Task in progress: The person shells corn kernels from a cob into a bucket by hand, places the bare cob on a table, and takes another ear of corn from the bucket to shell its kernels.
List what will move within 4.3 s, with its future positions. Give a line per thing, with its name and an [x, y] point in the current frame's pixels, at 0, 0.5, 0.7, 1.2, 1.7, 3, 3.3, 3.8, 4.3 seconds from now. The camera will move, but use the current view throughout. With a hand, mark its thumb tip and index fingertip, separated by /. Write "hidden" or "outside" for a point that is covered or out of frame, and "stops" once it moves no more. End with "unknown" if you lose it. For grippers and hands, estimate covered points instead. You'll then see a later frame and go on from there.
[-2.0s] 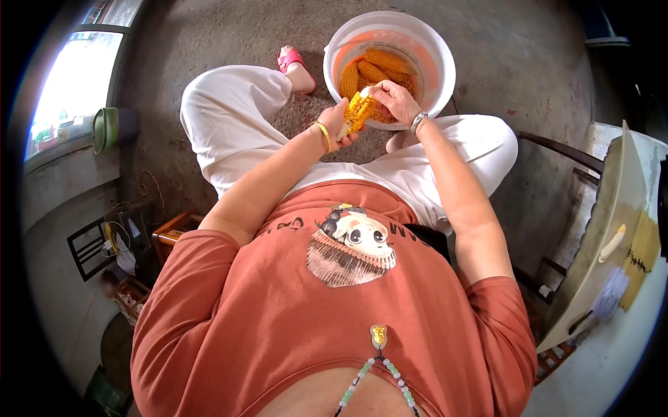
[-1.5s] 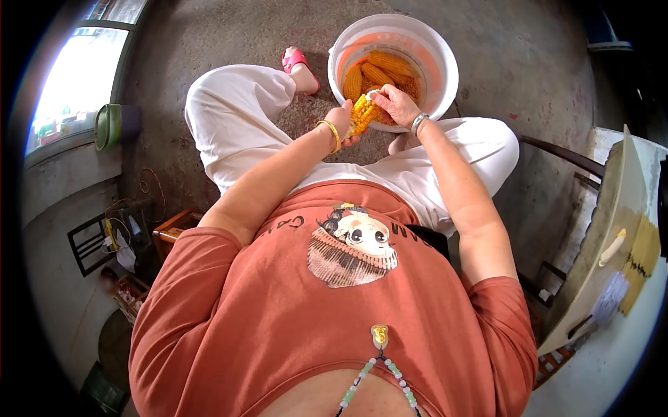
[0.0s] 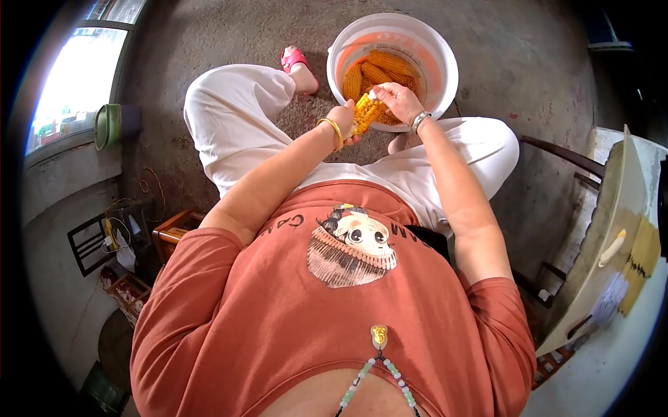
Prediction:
left hand: [351, 101]/[367, 117] [353, 100]/[367, 117] [353, 100]/[367, 118] [354, 101]/[365, 119] [354, 100]/[364, 119] [356, 100]/[366, 120] [356, 100]/[364, 118] [355, 95]/[345, 103] [355, 96]/[348, 103]

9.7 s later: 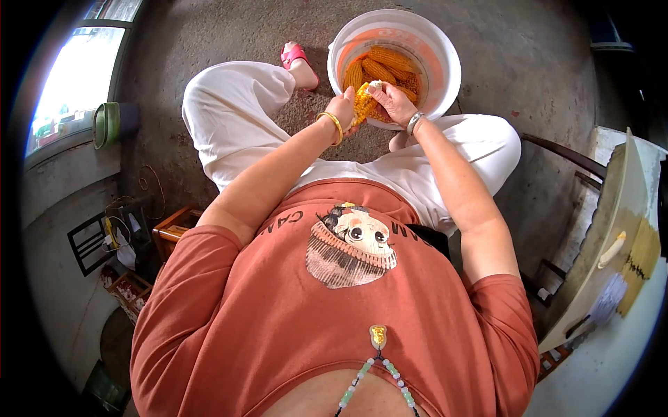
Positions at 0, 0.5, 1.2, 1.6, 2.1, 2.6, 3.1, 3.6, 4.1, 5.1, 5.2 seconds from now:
left hand: [350, 86]/[364, 105] [351, 87]/[366, 105] [353, 87]/[366, 107] [353, 86]/[366, 106] [354, 86]/[369, 105] [380, 101]/[371, 107] [369, 101]/[372, 112] [375, 106]/[374, 113] [376, 113]/[373, 114] stops

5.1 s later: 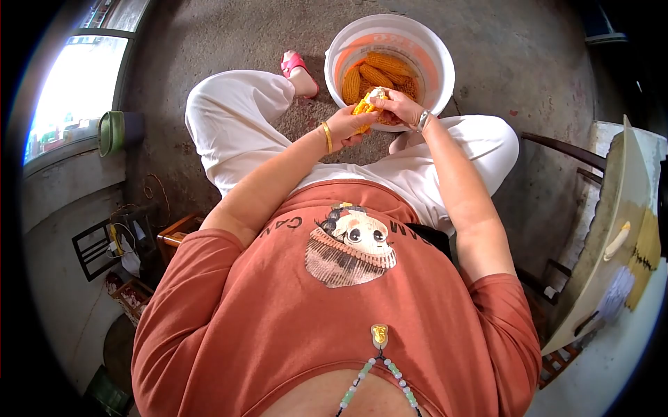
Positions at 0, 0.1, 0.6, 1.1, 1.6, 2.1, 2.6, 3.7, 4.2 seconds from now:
left hand: [377, 114]/[373, 118] [375, 113]/[374, 117] [381, 116]/[375, 119] [384, 115]/[375, 120] [377, 104]/[367, 115] [370, 98]/[359, 112] [372, 98]/[360, 109] [379, 97]/[370, 110] [371, 86]/[371, 105]
right hand: [371, 95]/[370, 101] [371, 99]/[370, 101] [370, 98]/[370, 105] [376, 87]/[372, 99] [376, 88]/[372, 93] [376, 87]/[372, 96] [377, 87]/[373, 96] [384, 84]/[375, 96] [385, 82]/[379, 92]

